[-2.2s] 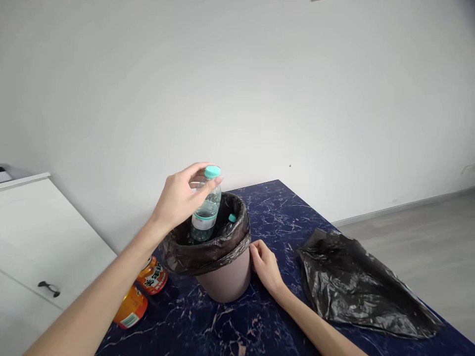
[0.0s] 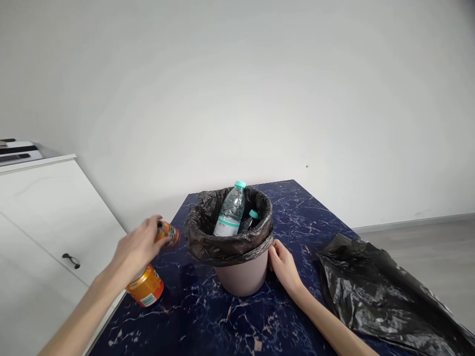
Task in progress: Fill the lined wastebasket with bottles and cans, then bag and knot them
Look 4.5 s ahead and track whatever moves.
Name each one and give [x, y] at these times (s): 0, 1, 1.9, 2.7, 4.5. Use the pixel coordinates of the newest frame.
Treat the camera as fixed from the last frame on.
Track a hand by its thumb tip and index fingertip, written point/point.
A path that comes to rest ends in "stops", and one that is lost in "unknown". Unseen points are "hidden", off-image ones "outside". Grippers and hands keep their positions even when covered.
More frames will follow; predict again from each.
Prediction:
orange can with black lettering: [166, 234] [244, 216] [248, 226] [248, 226] hidden
orange can with barcode: [145, 285] [145, 285] [145, 285] [139, 267] [231, 218]
left hand: [169, 234]/[164, 221] [250, 222]/[264, 206] [166, 253]/[147, 243] [154, 262]/[111, 256] [192, 209]/[190, 205]
right hand: [268, 243]/[270, 255] [269, 240]/[267, 252] [268, 243]/[269, 255] [268, 244]/[269, 256] [275, 220]/[269, 227]

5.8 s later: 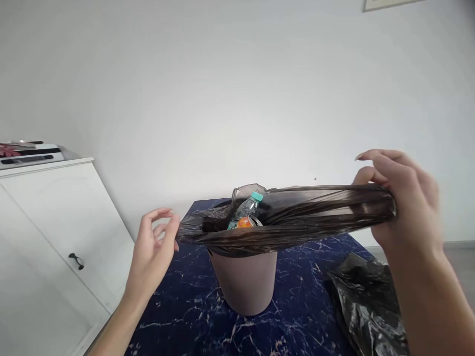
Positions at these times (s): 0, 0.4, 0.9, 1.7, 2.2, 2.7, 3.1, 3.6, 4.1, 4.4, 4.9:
clear plastic bottle with teal cap: [246, 212] [246, 212] [246, 212] [252, 210] [246, 223] [244, 234] stops
orange can with barcode: [244, 224] [244, 224] [244, 224] [255, 246] [260, 242] hidden hidden hidden hidden hidden hidden
translucent black bin liner: [256, 231] [257, 228] [258, 229] [263, 228] [266, 241] [269, 244] [272, 241] [298, 240] [277, 222] [256, 231] [249, 232]
left hand: [180, 212]/[173, 212] [226, 213]/[216, 206] [221, 197]/[212, 207] [191, 180]/[182, 196] [182, 198]/[175, 213] [176, 237]/[173, 242] [185, 231]/[186, 217] [317, 252]/[312, 243] [286, 214]/[299, 218] [215, 198]/[194, 183] [204, 206]/[186, 194]
right hand: [375, 160]/[360, 165] [343, 162]/[307, 167] [324, 169]/[292, 203] [344, 168]/[357, 187] [353, 186]/[377, 215] unknown

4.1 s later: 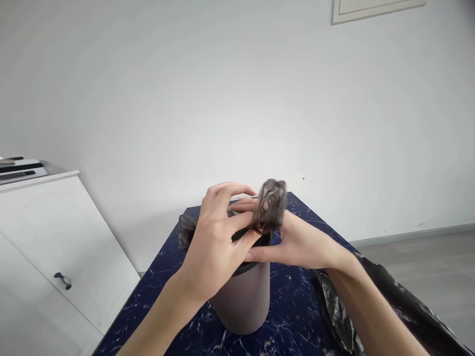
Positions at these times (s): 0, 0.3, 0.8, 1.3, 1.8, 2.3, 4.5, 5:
clear plastic bottle with teal cap: [225, 241] [225, 241] [225, 241] [237, 234] [252, 225] [249, 228] hidden hidden
orange can with barcode: hidden hidden hidden [246, 259] [249, 269] [246, 268] hidden hidden
mauve wastebasket with dark rim: [242, 288] [242, 288] [242, 288] [242, 288] [242, 288] [242, 288] [229, 280] [242, 277]
translucent black bin liner: [256, 227] [237, 237] [231, 239] [236, 237] [243, 245] [241, 245] hidden hidden
left hand: [258, 220]/[269, 223] [195, 209]/[175, 196] [185, 217]/[170, 206] [162, 212]/[148, 206] [177, 209]/[170, 202] [189, 206]/[182, 199] [293, 298]/[284, 259] [277, 303]/[254, 268]
right hand: [247, 256]/[234, 219] [248, 214]/[244, 232] [258, 196]/[255, 219] [296, 170]/[290, 192] [291, 186]/[275, 209] [313, 173]/[293, 203] unknown

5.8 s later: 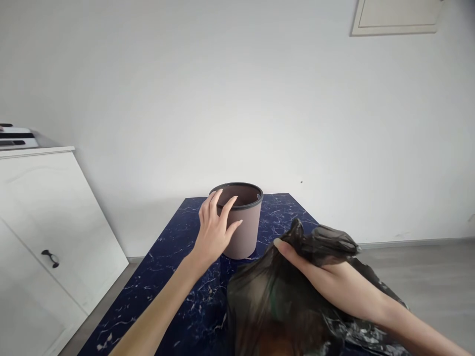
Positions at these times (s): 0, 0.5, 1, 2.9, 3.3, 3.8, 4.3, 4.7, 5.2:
translucent black bin liner: [284, 304] [249, 307] [232, 296] [240, 333] [242, 300] [262, 319] [253, 329] [254, 333] [251, 334]
left hand: [239, 219]/[236, 200] [249, 254]/[253, 248] [198, 235]/[210, 237] [248, 291]/[244, 248] [266, 317]/[237, 248] [253, 288]/[255, 289] [250, 291]/[258, 302] [259, 300]/[262, 299] [256, 276]/[252, 302]
right hand: [277, 247]/[282, 268] [233, 245]/[233, 248] [267, 221]/[267, 234] unknown

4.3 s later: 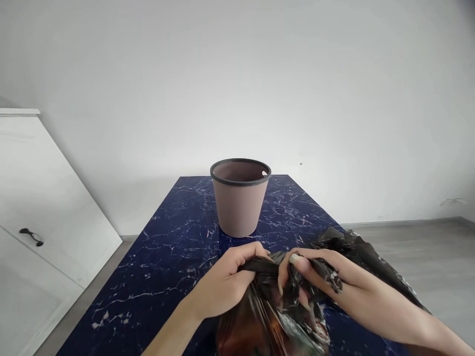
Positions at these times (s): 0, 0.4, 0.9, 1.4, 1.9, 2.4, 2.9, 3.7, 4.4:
translucent black bin liner: [272, 311] [274, 316] [271, 316] [271, 314] [271, 317] [267, 311] [268, 310] [310, 273] [311, 194]
left hand: [262, 271]/[272, 282] [277, 280]/[278, 278] [272, 255]/[265, 282] [268, 244]/[279, 252] [276, 247]/[270, 270] [243, 240]/[235, 257] [228, 242]/[232, 253] [221, 242]/[222, 256] [221, 244]/[222, 258]
right hand: [291, 262]/[286, 295] [295, 262]/[285, 278] [286, 266]/[281, 262] [309, 267]/[297, 280] [294, 275]/[296, 281] [326, 318]/[321, 320] unknown

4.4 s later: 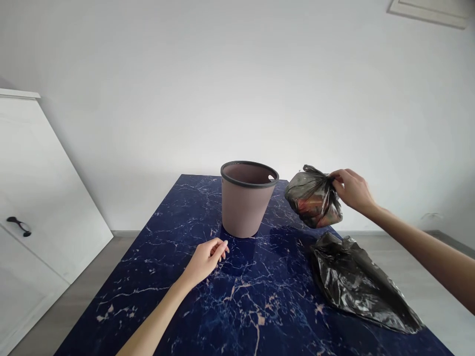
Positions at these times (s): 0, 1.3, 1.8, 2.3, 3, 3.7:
translucent black bin liner: [314, 199] [304, 209] stops
flat black plastic bag: [358, 283] [358, 283] [358, 283] [359, 277] [339, 282] [272, 296]
left hand: [229, 242]/[228, 256] [232, 244]/[229, 257] [235, 245]/[231, 257] [235, 246]/[232, 256] [239, 249]/[235, 260] [261, 294]/[256, 288]
right hand: [334, 180]/[328, 178] [355, 241]/[361, 229] [366, 272]/[367, 278] [326, 269]/[332, 280] [309, 287]/[316, 302] [272, 281]/[269, 311]

